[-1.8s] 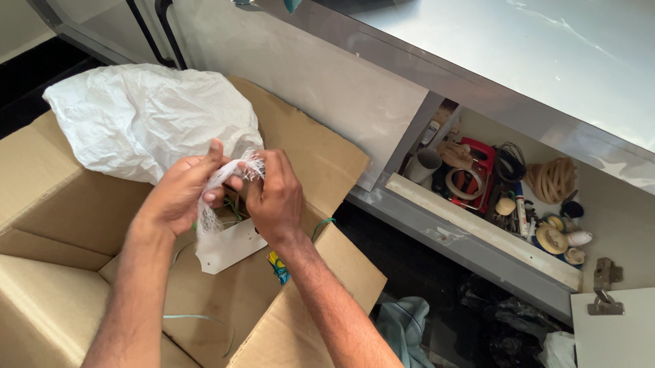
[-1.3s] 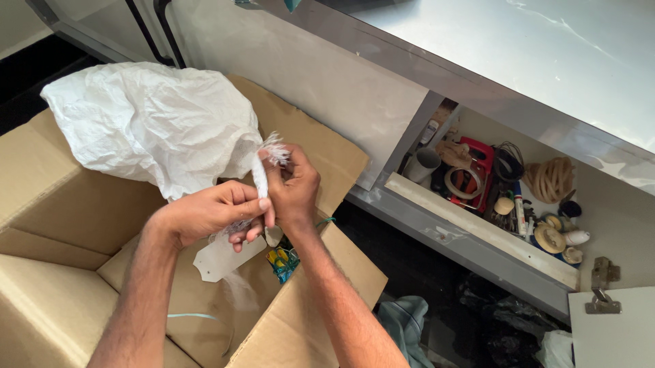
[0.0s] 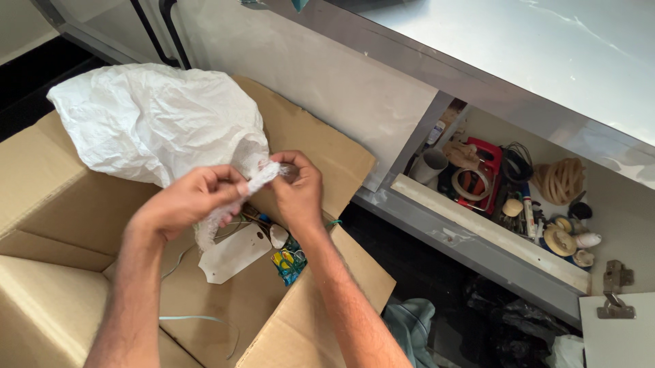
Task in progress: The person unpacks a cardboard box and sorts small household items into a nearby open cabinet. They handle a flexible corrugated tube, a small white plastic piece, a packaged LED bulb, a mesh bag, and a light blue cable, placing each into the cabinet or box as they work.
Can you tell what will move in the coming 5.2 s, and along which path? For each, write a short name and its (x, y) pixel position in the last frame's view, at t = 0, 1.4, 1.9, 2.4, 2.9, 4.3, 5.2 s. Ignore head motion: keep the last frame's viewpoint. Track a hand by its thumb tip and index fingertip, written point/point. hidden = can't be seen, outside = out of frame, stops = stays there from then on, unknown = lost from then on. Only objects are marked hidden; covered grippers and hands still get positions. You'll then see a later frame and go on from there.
white mesh bag: (251, 184) (270, 175) (266, 171) (233, 198) (260, 174) (245, 179) (254, 163)
left hand: (249, 187)/(252, 196) (275, 191)/(273, 207) (268, 189)/(267, 191) (233, 189)/(233, 169) (264, 182)/(261, 176) (240, 184)/(246, 167) (261, 171)/(264, 166)
right hand: (267, 166)/(270, 159) (293, 166)/(294, 156) (274, 169)/(277, 161) (243, 212)/(245, 200) (274, 174)/(277, 168) (258, 191)/(262, 182) (269, 180)/(262, 158)

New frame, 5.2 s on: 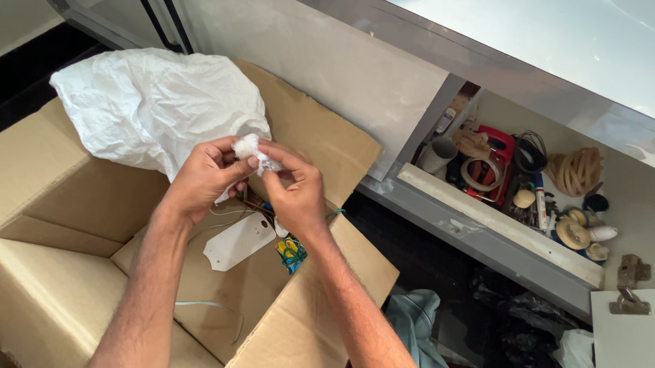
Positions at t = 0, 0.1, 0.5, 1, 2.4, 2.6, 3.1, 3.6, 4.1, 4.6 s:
white mesh bag: (252, 152) (251, 147) (233, 142) (222, 137) (267, 145) (270, 148) (251, 143) (319, 153) (365, 163) (384, 169)
left hand: (259, 160)/(263, 156) (256, 156)/(260, 155) (245, 139)/(241, 133) (210, 119)/(227, 128) (263, 157)/(264, 128) (266, 161)/(273, 135) (255, 144)/(244, 148) (321, 163)/(326, 153) (367, 172)/(346, 163) (381, 176)/(380, 157)
right hand: (268, 169)/(260, 147) (272, 168)/(261, 144) (238, 176)/(254, 133) (248, 166)/(241, 154) (275, 148)/(276, 137) (279, 149)/(290, 138) (260, 162)/(264, 136) (335, 166)/(332, 149) (369, 171)/(361, 158) (391, 176)/(389, 164)

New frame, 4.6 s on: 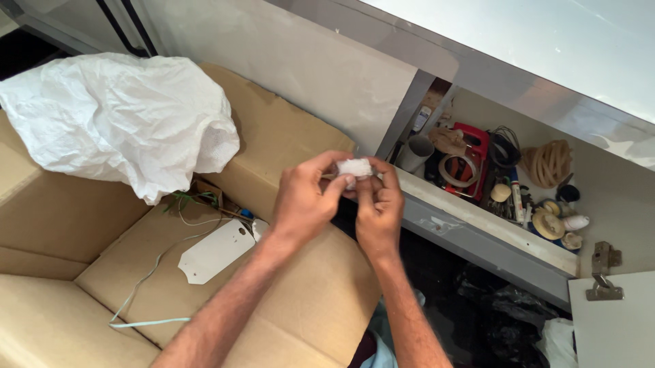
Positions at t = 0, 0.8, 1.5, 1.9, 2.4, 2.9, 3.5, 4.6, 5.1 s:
white mesh bag: (354, 168) (441, 163) (419, 149) hidden hidden hidden hidden hidden hidden
LED bulb package card with white back: (216, 251) (216, 251) (216, 251) (216, 251) (216, 251) (216, 251) (216, 251) (230, 249) (201, 231)
left hand: (350, 175)/(349, 156) (421, 181)/(418, 165) (418, 169)/(414, 156) (421, 171)/(415, 154) (432, 177)/(421, 145) (378, 157)/(381, 150) (211, 173)/(189, 148) (232, 250)/(226, 224) (208, 212)/(197, 202)
right hand: (362, 175)/(360, 163) (449, 166)/(452, 161) (424, 150)/(423, 144) (425, 148)/(421, 144) (449, 138)/(446, 132) (386, 126)/(378, 118) (204, 150)/(208, 133) (236, 210)/(233, 207) (235, 224)/(234, 220)

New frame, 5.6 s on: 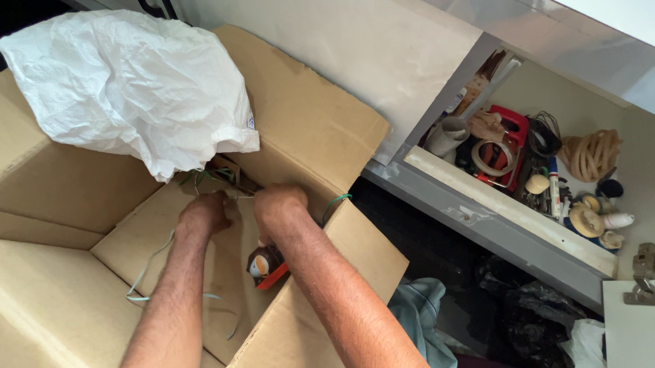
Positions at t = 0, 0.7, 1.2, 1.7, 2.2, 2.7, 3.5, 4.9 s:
light blue flat cable: (132, 293) (197, 174) (216, 164) (191, 82) (174, 176) (216, 128) (213, 115) (222, 125)
left hand: (228, 224)/(225, 200) (212, 129)/(218, 147) (159, 86)/(178, 104) (122, 78)/(147, 99) (108, 77)/(153, 106) (235, 124)/(227, 118) (214, 116)/(222, 128) (204, 100)/(214, 144)
right hand: (263, 248)/(271, 218) (217, 161)/(225, 127) (218, 153)/(204, 132) (203, 167)/(220, 125) (231, 143)/(234, 130) (241, 131)/(241, 122) (222, 154)/(223, 142) (234, 139)/(227, 117)

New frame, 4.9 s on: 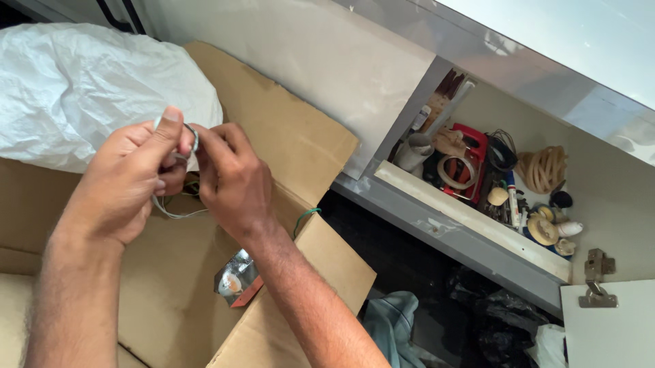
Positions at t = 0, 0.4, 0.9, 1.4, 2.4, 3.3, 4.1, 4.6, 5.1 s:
light blue flat cable: (190, 136) (177, 129) (187, 208) (181, 152) (162, 230) (180, 208) (190, 127) (144, 91) (181, 92)
left hand: (171, 110)/(181, 155) (165, 113)/(178, 144) (172, 134)/(175, 155) (168, 126)/(176, 149) (179, 122)/(206, 149) (177, 136)/(191, 153) (181, 120)/(197, 106) (104, 90)/(108, 86) (129, 99)/(184, 154)
right hand: (203, 150)/(195, 128) (185, 148)/(194, 128) (190, 168)/(173, 113) (197, 151)/(186, 136) (224, 130)/(226, 115) (196, 135)/(197, 128) (169, 160)/(239, 92) (212, 139)/(204, 109) (242, 128)/(235, 108)

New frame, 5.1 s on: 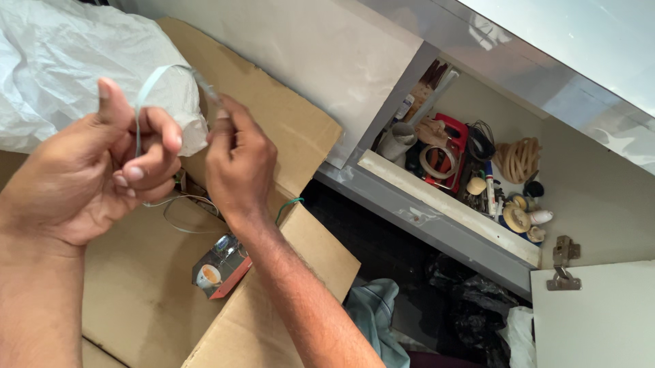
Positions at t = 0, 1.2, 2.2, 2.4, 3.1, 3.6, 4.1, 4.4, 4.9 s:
light blue flat cable: (156, 77) (134, 158) (166, 144) (165, 144) (184, 128) (143, 135) (116, 121) (101, 125) (141, 141)
left hand: (95, 82)/(159, 144) (92, 70)/(146, 108) (148, 99)/(171, 172) (154, 107)/(164, 176) (153, 106)/(172, 143) (117, 93)/(147, 91) (77, 79)/(108, 68) (69, 75)/(98, 63) (136, 108)/(162, 107)
right hand: (223, 118)/(217, 96) (158, 171)/(154, 164) (170, 125)/(188, 125) (183, 116)/(196, 116) (176, 141)/(178, 134) (163, 160)/(168, 153) (148, 170)/(139, 159) (144, 172)/(146, 166) (146, 158)/(154, 146)

